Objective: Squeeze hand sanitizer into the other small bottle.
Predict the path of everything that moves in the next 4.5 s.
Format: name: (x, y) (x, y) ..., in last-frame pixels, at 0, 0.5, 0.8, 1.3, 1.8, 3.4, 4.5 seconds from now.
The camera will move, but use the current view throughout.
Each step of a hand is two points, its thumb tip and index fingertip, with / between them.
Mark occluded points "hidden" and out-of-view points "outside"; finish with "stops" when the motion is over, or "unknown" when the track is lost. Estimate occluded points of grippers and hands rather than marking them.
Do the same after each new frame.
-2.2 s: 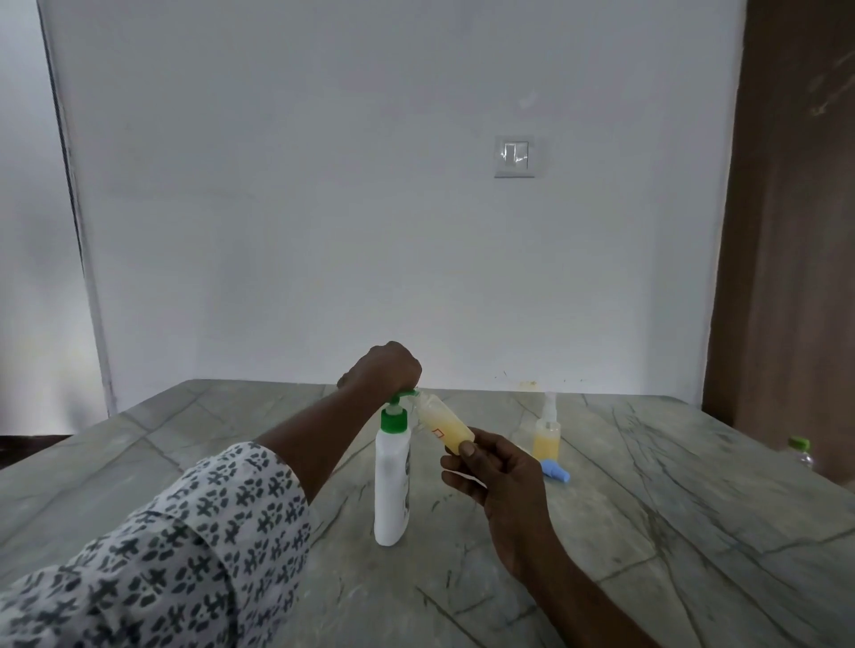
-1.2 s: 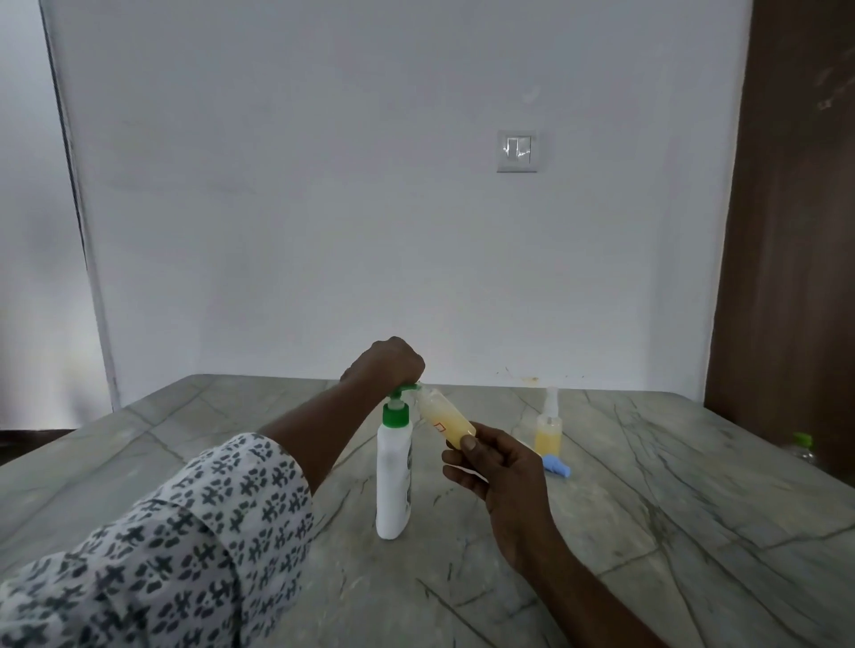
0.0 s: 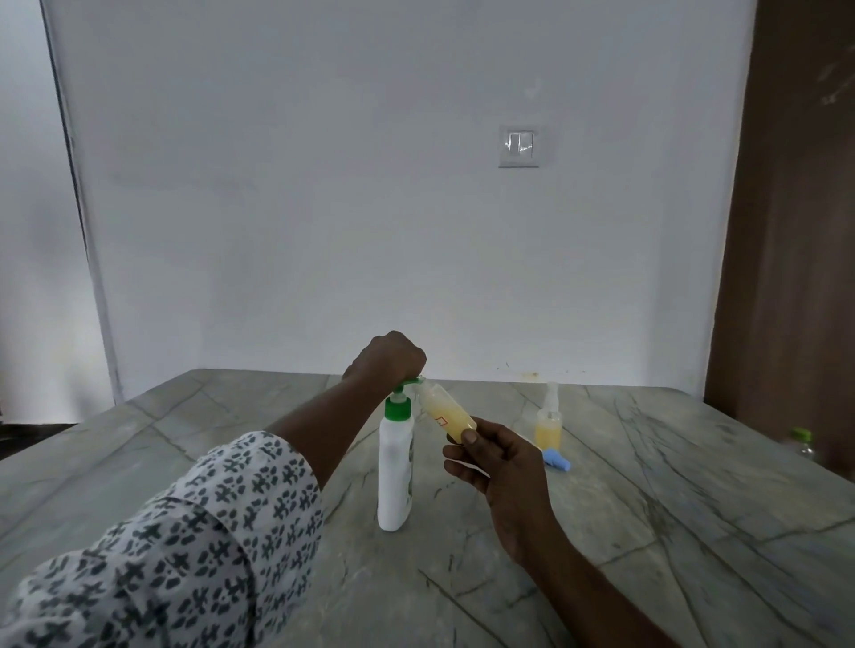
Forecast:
small clear bottle with red label: (448, 413) (448, 419) (444, 414) (443, 423) (451, 414) (453, 415) (467, 418)
right hand: (467, 435)/(463, 421) (468, 438)/(466, 425) (463, 438)/(458, 424) (467, 440)/(453, 435) (474, 431)/(472, 413) (473, 437)/(477, 415) (479, 447)/(468, 435)

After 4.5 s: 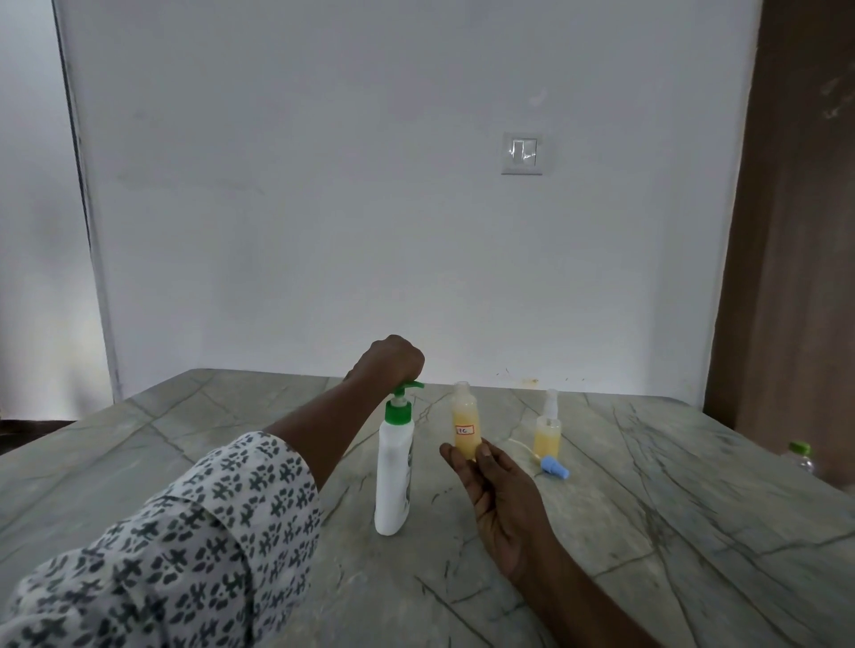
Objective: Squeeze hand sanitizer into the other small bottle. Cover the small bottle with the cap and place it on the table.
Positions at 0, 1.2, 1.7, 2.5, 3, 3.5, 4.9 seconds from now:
small clear bottle with red label: (466, 424) (450, 418) (449, 424) (451, 423) (446, 421) (454, 423) (479, 485)
left hand: (405, 365)/(408, 376) (401, 369)/(407, 377) (400, 376)/(403, 381) (406, 361)/(402, 369) (403, 357)/(408, 374) (390, 301)/(392, 356) (499, 496)/(477, 491)
right hand: (478, 453)/(468, 440) (470, 437)/(469, 419) (468, 443)/(469, 423) (472, 439)/(471, 422) (465, 445)/(460, 430) (472, 450)/(463, 437) (542, 464)/(560, 464)

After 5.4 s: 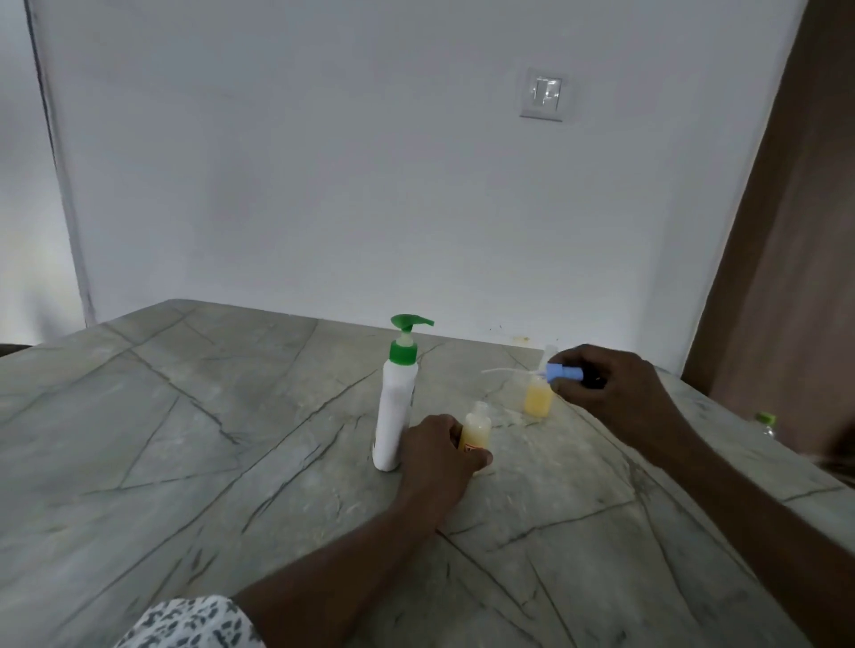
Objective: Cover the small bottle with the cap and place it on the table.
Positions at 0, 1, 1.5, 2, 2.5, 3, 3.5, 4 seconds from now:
small clear bottle with red label: (476, 432) (474, 438) (474, 438) (475, 438) (474, 439) (474, 438) (474, 437) (466, 368)
blue spray cap with tube: (564, 373) (480, 393) (483, 401) (482, 403) (481, 403) (481, 403) (481, 401) (470, 336)
left hand: (493, 450)/(469, 444) (493, 449)/(468, 444) (490, 448)/(466, 436) (491, 448)/(465, 434) (493, 450)/(465, 440) (493, 450)/(466, 438) (494, 451)/(467, 438) (535, 480)/(526, 465)
right hand: (555, 384)/(552, 374) (491, 399)/(470, 390) (484, 402)/(485, 402) (469, 405)/(496, 409) (486, 410)/(475, 399) (483, 402)/(480, 399) (480, 411)/(481, 409) (473, 348)/(474, 342)

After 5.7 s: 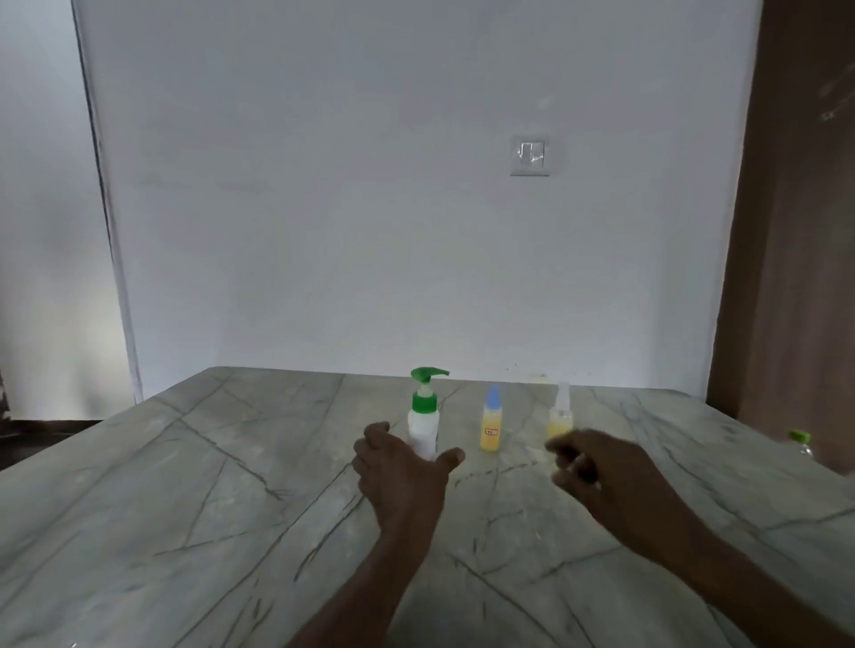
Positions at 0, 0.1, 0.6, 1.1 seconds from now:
white Dettol bottle with green pump: (422, 442) (422, 444) (405, 403) hidden
left hand: (461, 452)/(387, 429) (458, 461)/(402, 442) (415, 432)/(401, 406) unknown
right hand: (554, 476)/(545, 457) (601, 537)/(597, 543) (689, 584)/(725, 645) unknown

